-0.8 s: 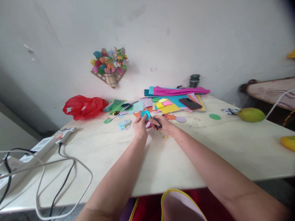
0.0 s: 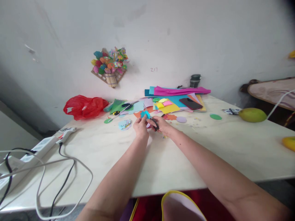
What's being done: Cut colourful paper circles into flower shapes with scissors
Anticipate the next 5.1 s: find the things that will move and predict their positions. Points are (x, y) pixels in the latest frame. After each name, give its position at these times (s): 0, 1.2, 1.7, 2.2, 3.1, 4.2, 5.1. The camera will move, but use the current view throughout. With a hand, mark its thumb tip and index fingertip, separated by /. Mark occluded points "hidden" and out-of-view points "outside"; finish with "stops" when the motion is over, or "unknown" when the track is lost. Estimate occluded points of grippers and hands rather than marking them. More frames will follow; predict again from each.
black-handled scissors: (153, 120) (153, 120) (153, 120) (160, 114) stops
bright blue paper flower cutout: (145, 115) (144, 115) (143, 116) (148, 121) (151, 121) (152, 122) (148, 118)
left hand: (146, 115)/(144, 120) (146, 114)/(143, 117) (146, 115)/(143, 118) (151, 120)/(148, 121) (153, 121)/(150, 123) (154, 120)/(150, 124) (151, 117)/(148, 119)
right hand: (144, 121)/(150, 123) (145, 125)/(151, 123) (144, 124)/(151, 124) (152, 118)/(156, 116) (152, 119)/(155, 114) (153, 120)/(155, 115) (152, 117)/(156, 113)

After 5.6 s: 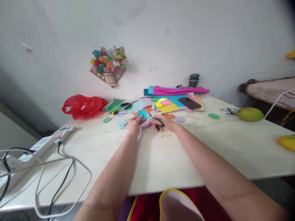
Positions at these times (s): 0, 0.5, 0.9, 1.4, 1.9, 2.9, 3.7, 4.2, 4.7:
right hand: (148, 122)/(153, 124) (146, 123)/(151, 125) (146, 122)/(151, 124) (147, 122)/(151, 124) (147, 122)/(150, 124) (148, 124)/(152, 124) (149, 126)/(154, 125) (151, 125)/(156, 126) (152, 127)/(158, 127)

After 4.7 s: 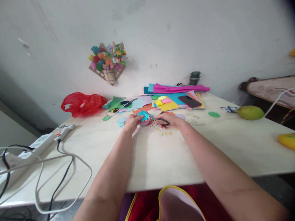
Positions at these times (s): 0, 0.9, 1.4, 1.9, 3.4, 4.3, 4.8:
black-handled scissors: (158, 119) (160, 120) (159, 120) (158, 120) (153, 117) (151, 117) (150, 117)
right hand: (152, 125)/(158, 125) (156, 126)/(156, 126) (155, 126)/(156, 126) (154, 125)/(155, 124) (147, 120)/(151, 121) (142, 119)/(149, 120) (142, 120)/(148, 120)

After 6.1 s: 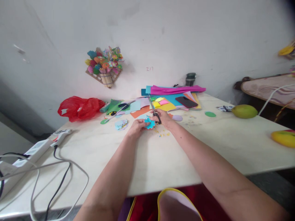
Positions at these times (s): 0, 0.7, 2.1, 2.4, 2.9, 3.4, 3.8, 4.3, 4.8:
black-handled scissors: (154, 112) (156, 112) (152, 120) stops
bright blue paper flower cutout: (150, 123) (145, 118) (141, 116) stops
left hand: (151, 123)/(149, 124) (146, 117)/(143, 120) (141, 114)/(138, 117) stops
right hand: (148, 118)/(152, 113) (147, 115)/(153, 113) (145, 124)/(150, 125) (145, 124)/(150, 125) (146, 124)/(151, 125) (146, 125)/(151, 125) stops

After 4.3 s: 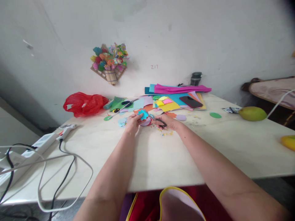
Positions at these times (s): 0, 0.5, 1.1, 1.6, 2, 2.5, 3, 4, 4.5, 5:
black-handled scissors: (157, 119) (157, 120) (157, 120) (156, 120) (156, 119) (155, 118) (156, 117) (157, 114) (153, 108) (155, 115)
bright blue paper flower cutout: (143, 114) (143, 115) (143, 115) (143, 114) (144, 114) (144, 113) (143, 113) (151, 120) (143, 115) (146, 111)
left hand: (144, 113)/(142, 114) (144, 114)/(141, 116) (144, 114)/(141, 115) (143, 113)/(141, 114) (145, 112)/(141, 115) (145, 111)/(142, 116) (144, 111)/(141, 116) (153, 118)/(150, 119) (144, 111)/(140, 116) (147, 109)/(142, 112)
right hand: (149, 124)/(154, 124) (149, 125)/(155, 125) (149, 126)/(155, 125) (149, 125)/(152, 124) (149, 124)/(152, 123) (148, 122)/(152, 122) (149, 118)/(154, 121) (151, 121)/(152, 114) (146, 112)/(150, 110) (149, 114)/(152, 118)

